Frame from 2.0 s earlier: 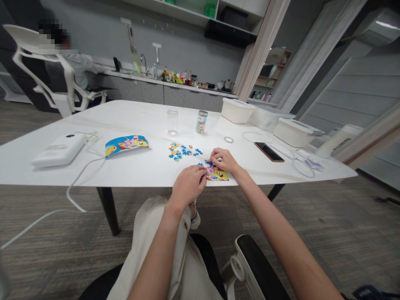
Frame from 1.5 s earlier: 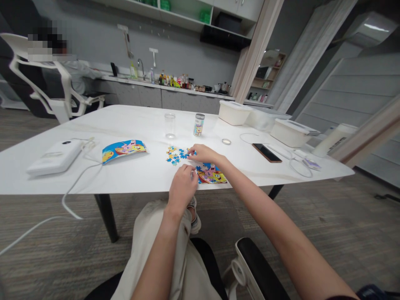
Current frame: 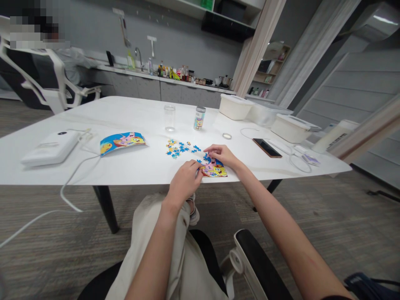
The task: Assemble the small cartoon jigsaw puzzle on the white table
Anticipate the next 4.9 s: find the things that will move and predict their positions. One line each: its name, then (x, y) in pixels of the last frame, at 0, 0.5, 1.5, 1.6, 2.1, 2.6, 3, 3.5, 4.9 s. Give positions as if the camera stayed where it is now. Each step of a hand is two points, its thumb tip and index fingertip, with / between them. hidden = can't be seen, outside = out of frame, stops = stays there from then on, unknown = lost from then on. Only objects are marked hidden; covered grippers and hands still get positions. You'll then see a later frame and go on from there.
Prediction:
left hand: (200, 170)/(204, 170) (200, 170)/(205, 170) (199, 170)/(202, 169) (199, 170)/(202, 168) (200, 170)/(203, 168) (204, 172)/(208, 169) (204, 173)/(208, 169) (196, 163)/(200, 162) (202, 159)/(202, 160)
right hand: (207, 155)/(204, 153) (205, 156)/(208, 154) (206, 155)/(206, 151) (206, 155)/(206, 151) (211, 151)/(208, 148) (204, 159)/(203, 158) (204, 158)/(202, 158) (216, 153)/(210, 155) (212, 169)/(204, 162)

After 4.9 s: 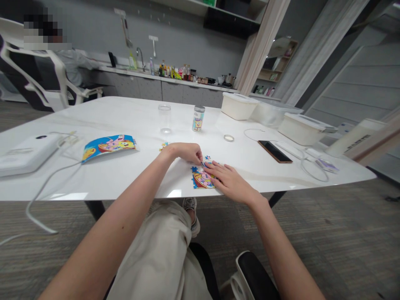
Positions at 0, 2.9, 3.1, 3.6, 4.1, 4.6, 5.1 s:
left hand: (199, 166)/(200, 166) (193, 174)/(197, 172) (193, 174)/(196, 174) (194, 175)/(197, 173) (194, 176)/(196, 173) (189, 174)/(190, 171) (189, 173)/(191, 172)
right hand: (211, 179)/(202, 169) outside/(284, 275) (217, 146)/(214, 159) (206, 158)/(207, 157) (203, 157)/(204, 156) (206, 158)/(203, 155) (206, 159)/(203, 156)

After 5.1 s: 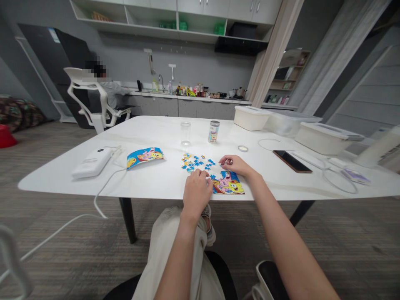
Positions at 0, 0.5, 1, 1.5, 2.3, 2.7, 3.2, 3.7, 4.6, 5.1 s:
cartoon reference picture sheet: (144, 156) (146, 158) (160, 176) (172, 178) (175, 180) (172, 181) (181, 183) stops
pink and blue jigsaw piece: (221, 164) (221, 163) (221, 163) (222, 162) (223, 163) (223, 160) (225, 169) (225, 170) stops
left hand: (209, 180)/(210, 179) (156, 164)/(151, 165) (163, 185)/(162, 183) (189, 186)/(188, 190) (199, 196)/(203, 192) (197, 193)/(199, 194) (217, 191)/(221, 187) (218, 195)/(222, 188) stops

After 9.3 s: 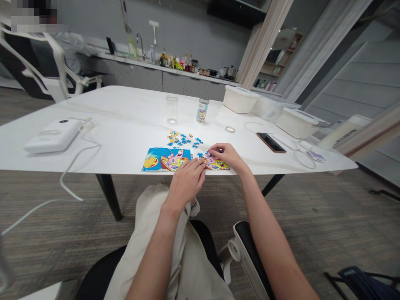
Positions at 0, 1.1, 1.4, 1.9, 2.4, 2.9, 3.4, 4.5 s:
blue jigsaw piece: hidden hidden (195, 145) (195, 145) (195, 145) (195, 145) (194, 145) (205, 147)
right hand: (210, 152)/(208, 153) (213, 149)/(209, 154) (215, 147)/(209, 149) (214, 148)/(209, 149) (215, 147)/(211, 149) (214, 148)/(210, 149) (195, 147)/(194, 146) (206, 147)/(204, 147)

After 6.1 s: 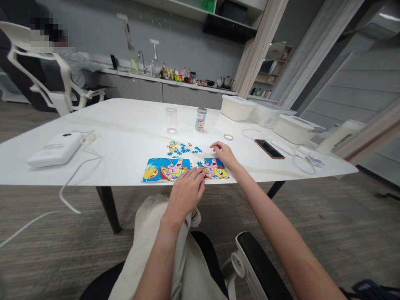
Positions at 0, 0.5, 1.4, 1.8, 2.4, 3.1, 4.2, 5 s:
blue jigsaw piece: (194, 152) (194, 152) (195, 154) (198, 155) (203, 157) (203, 159) (202, 163) hidden
right hand: (215, 148)/(210, 148) (215, 149)/(210, 150) (199, 156)/(195, 155) (200, 156)/(197, 157) (202, 157)/(203, 156) (202, 159)/(202, 158) (211, 150)/(208, 150) (197, 148)/(199, 149)

